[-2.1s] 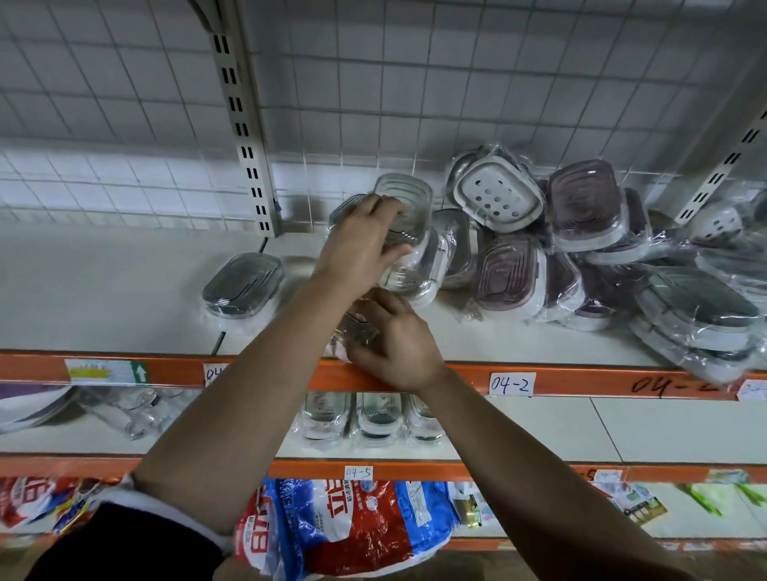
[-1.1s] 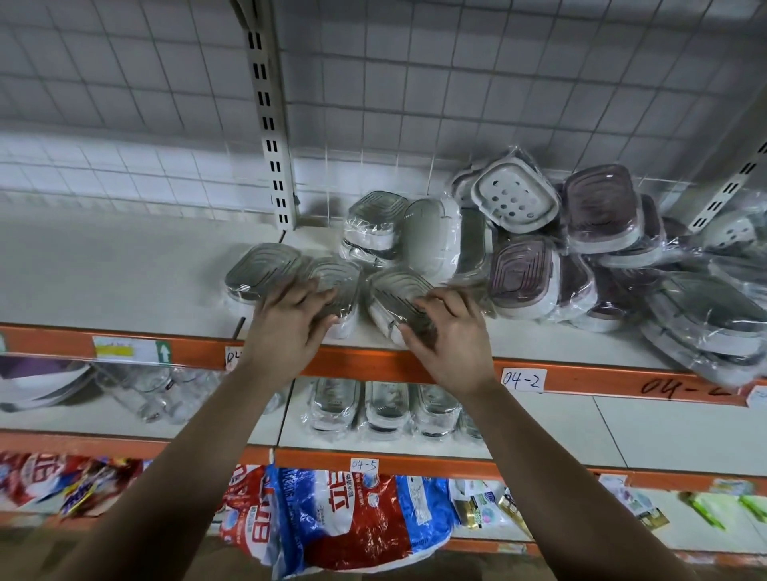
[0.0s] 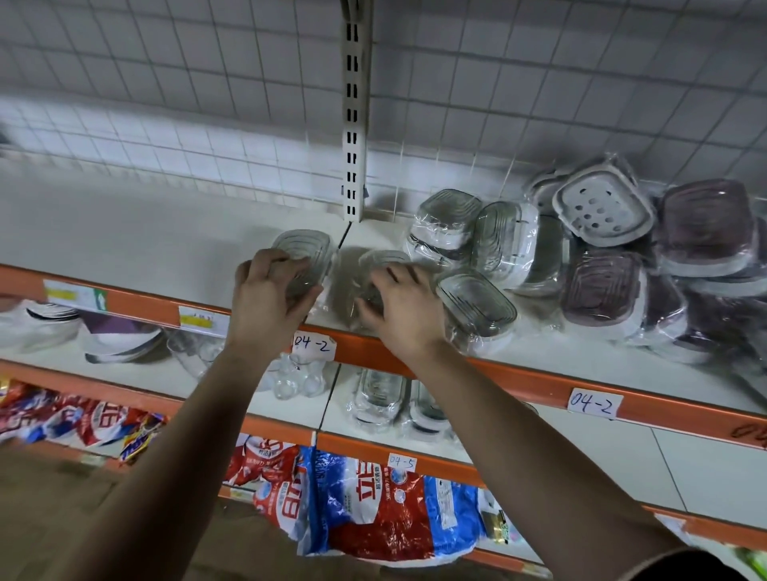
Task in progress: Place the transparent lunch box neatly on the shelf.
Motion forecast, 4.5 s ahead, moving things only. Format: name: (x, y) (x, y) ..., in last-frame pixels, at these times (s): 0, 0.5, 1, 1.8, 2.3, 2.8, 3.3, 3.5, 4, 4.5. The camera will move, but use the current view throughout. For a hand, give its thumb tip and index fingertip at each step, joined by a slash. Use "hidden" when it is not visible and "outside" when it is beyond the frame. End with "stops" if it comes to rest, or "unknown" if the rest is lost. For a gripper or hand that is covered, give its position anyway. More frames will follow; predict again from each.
transparent lunch box: (300, 261) (439, 312) (708, 550) (558, 412) (538, 369) (548, 380) (548, 380) (548, 380) hidden hidden
transparent lunch box: (381, 281) (515, 311) (720, 510) (598, 479) (600, 479) (544, 432) (532, 418) (534, 424) stops
left hand: (312, 291)/(300, 267) (440, 336)/(418, 300) (674, 567)/(626, 508) (569, 424)/(546, 404) (550, 384)/(529, 370) (520, 433)/(512, 410) (520, 465)/(512, 445) (537, 481)/(524, 460) (594, 502)/(578, 477) (466, 369)/(449, 348)
right hand: (357, 300)/(370, 281) (523, 347)/(534, 316) outside (605, 494)/(608, 483) (610, 493)/(609, 480) (557, 453)/(559, 439) (539, 448)/(539, 433) (570, 470)/(565, 451) (663, 475)/(642, 452) (538, 370)/(534, 345)

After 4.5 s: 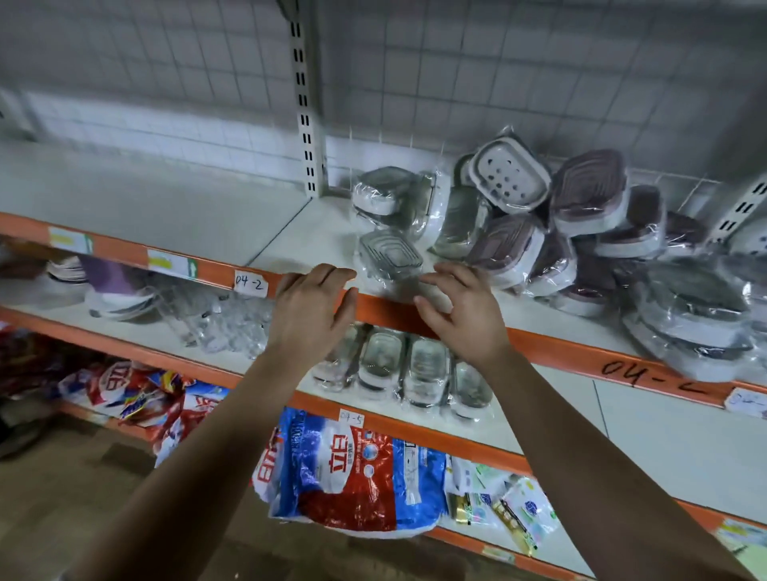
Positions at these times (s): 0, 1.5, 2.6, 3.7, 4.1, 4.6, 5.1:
transparent lunch box: (389, 260) (385, 261) (566, 395) (539, 434) (533, 448) (495, 384) (477, 373)
transparent lunch box: (383, 192) (330, 202) (472, 378) (496, 371) (492, 338) (494, 351) (494, 351)
left hand: (348, 289)/(346, 278) (333, 224)/(323, 210) (458, 395)/(433, 365) (497, 378)/(481, 361) (499, 340)/(483, 326) (463, 370)/(456, 352) (442, 398)/(435, 383)
right hand: (421, 300)/(423, 282) (378, 278)/(390, 251) (582, 432)/(588, 395) (541, 449)/(551, 437) (530, 458)/(541, 450) (491, 400)/(503, 390) (477, 397)/(484, 381)

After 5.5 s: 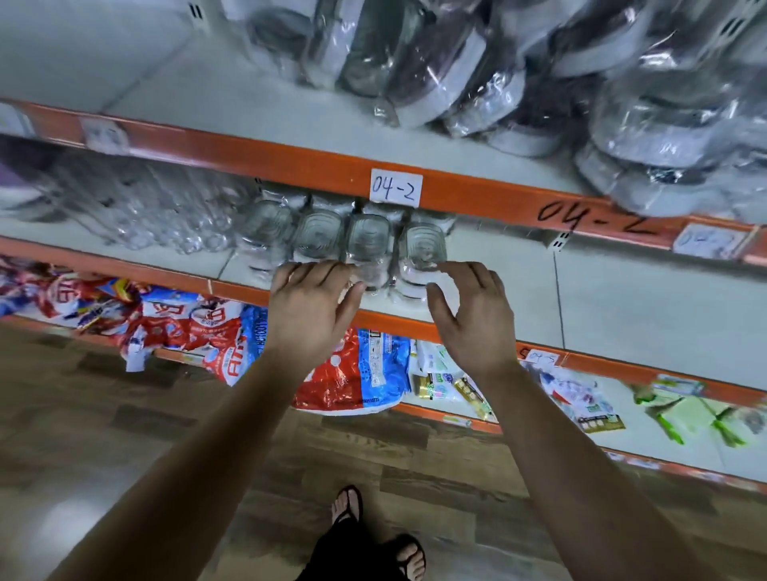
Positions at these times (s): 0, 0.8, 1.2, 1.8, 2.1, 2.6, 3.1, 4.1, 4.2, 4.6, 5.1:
transparent lunch box: (332, 38) (332, 38) (332, 38) (322, 23) (302, 68) (295, 95) (304, 100) (327, 137) (350, 159) (492, 288) (529, 336)
transparent lunch box: (278, 42) (278, 42) (278, 42) (278, 42) (278, 42) (277, 34) (229, 39) (196, 93) (217, 115) (350, 258) (425, 313)
left hand: (354, 278)/(346, 274) (222, 81)/(229, 93) (216, 53)/(227, 64) (214, 62)/(221, 70) (216, 68)/(220, 65) (242, 48)/(261, 16) (225, 60)/(228, 39) (206, 122)/(204, 91) (229, 147)/(222, 112) (370, 295)/(346, 242) (438, 349)/(413, 312)
right hand: (433, 285)/(439, 267) (325, 71)/(330, 50) (287, 72)/(294, 24) (290, 52)/(315, 25) (267, 76)/(294, 51) (251, 94)/(293, 81) (260, 100)/(298, 82) (292, 137)/(320, 112) (318, 165)/(346, 139) (494, 316)/(506, 278) (534, 353)/(544, 334)

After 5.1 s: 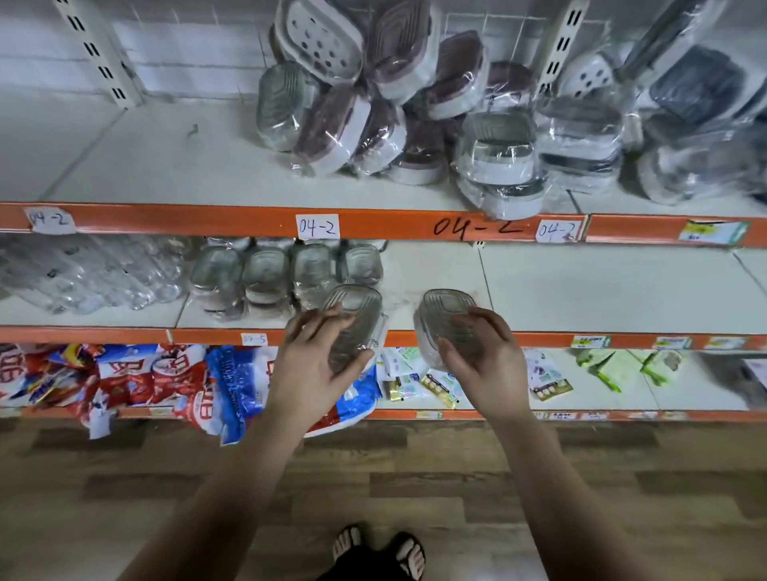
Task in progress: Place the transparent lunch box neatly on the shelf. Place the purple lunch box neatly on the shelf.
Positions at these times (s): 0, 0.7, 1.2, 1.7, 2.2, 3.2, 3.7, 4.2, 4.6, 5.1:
transparent lunch box: (447, 326) (338, 328) (271, 294) (260, 260) stops
transparent lunch box: (354, 323) (248, 311) (205, 264) stops
transparent lunch box: (285, 105) (285, 105) (285, 105) (285, 105) (285, 105) (285, 105) (292, 93) (220, 134) (163, 124) (165, 139)
purple lunch box: (403, 46) (403, 46) (403, 46) (403, 46) (403, 46) (403, 46) (400, 35) (367, 65) (364, 71) (381, 83)
left hand: (369, 350)/(348, 324) (261, 326)/(245, 310) (219, 274)/(208, 258) (194, 311)/(200, 296) (186, 315)/(192, 311) (260, 140)/(264, 129) (300, 109)/(286, 73) (228, 133)/(219, 119) (171, 125)/(169, 122) (166, 137)/(164, 136)
right hand: (443, 339)/(453, 322) (327, 338)/(341, 321) (254, 303)/(272, 288) (241, 268)/(258, 255) (243, 300)/(255, 283) (326, 113)/(333, 100) (346, 51)/(349, 37) (327, 50)/(329, 38) (305, 48)/(306, 31) (293, 6)/outside

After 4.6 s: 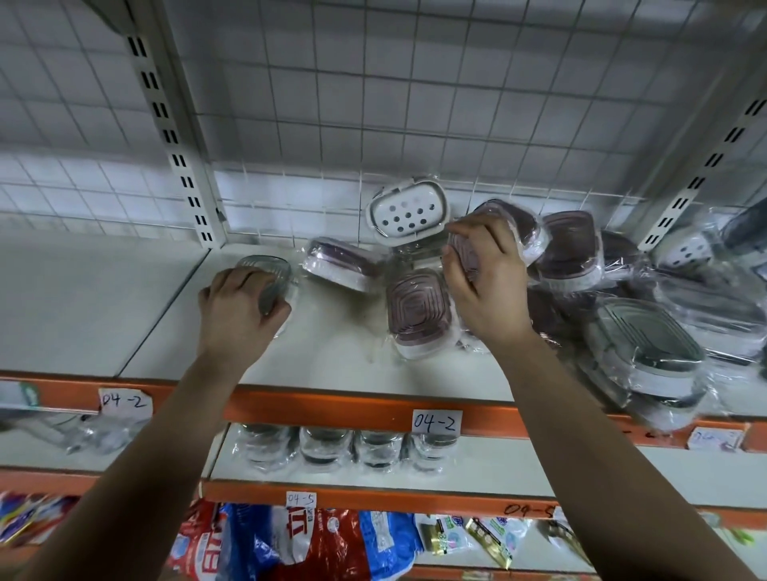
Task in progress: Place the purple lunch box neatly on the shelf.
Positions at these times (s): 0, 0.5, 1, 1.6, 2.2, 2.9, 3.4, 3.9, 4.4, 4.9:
transparent lunch box: (265, 287) (264, 302) (266, 300) (262, 299) (243, 366) (281, 524) (382, 430) (392, 401) (388, 413) (388, 413)
purple lunch box with white perforated base: (407, 212) (401, 211) (377, 227) (353, 248) (318, 366) (367, 573) (486, 520) (522, 502) (539, 446) (523, 403)
left hand: (283, 301)/(272, 287) (275, 312)/(263, 299) (276, 309)/(264, 298) (278, 317)/(267, 301) (239, 406)/(235, 364) outside/(270, 524) (406, 467)/(386, 438) (421, 427)/(401, 400) (504, 499)/(497, 475) (488, 499)/(477, 482)
right hand: (452, 247)/(452, 229) (421, 191)/(426, 166) (392, 206)/(401, 207) (351, 262)/(358, 240) (326, 379)/(358, 348) (375, 572)/(403, 534) (485, 530)/(500, 507) (515, 511)/(525, 494) (526, 449)/(534, 436) (510, 398)/(517, 394)

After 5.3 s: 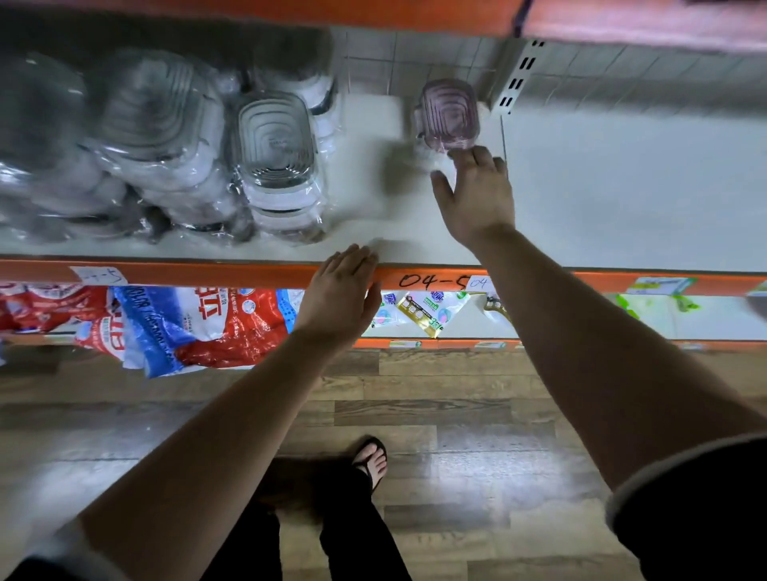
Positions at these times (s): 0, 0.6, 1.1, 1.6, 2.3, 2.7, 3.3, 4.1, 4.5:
transparent lunch box: hidden hidden hidden hidden hidden hidden outside (333, 217) (298, 75)
transparent lunch box: outside outside outside outside outside outside (378, 23) (218, 288) (262, 230)
left hand: (374, 285)/(371, 255) (289, 367)/(303, 295) unknown
right hand: (439, 171)/(454, 153) (411, 210)/(417, 192) unknown

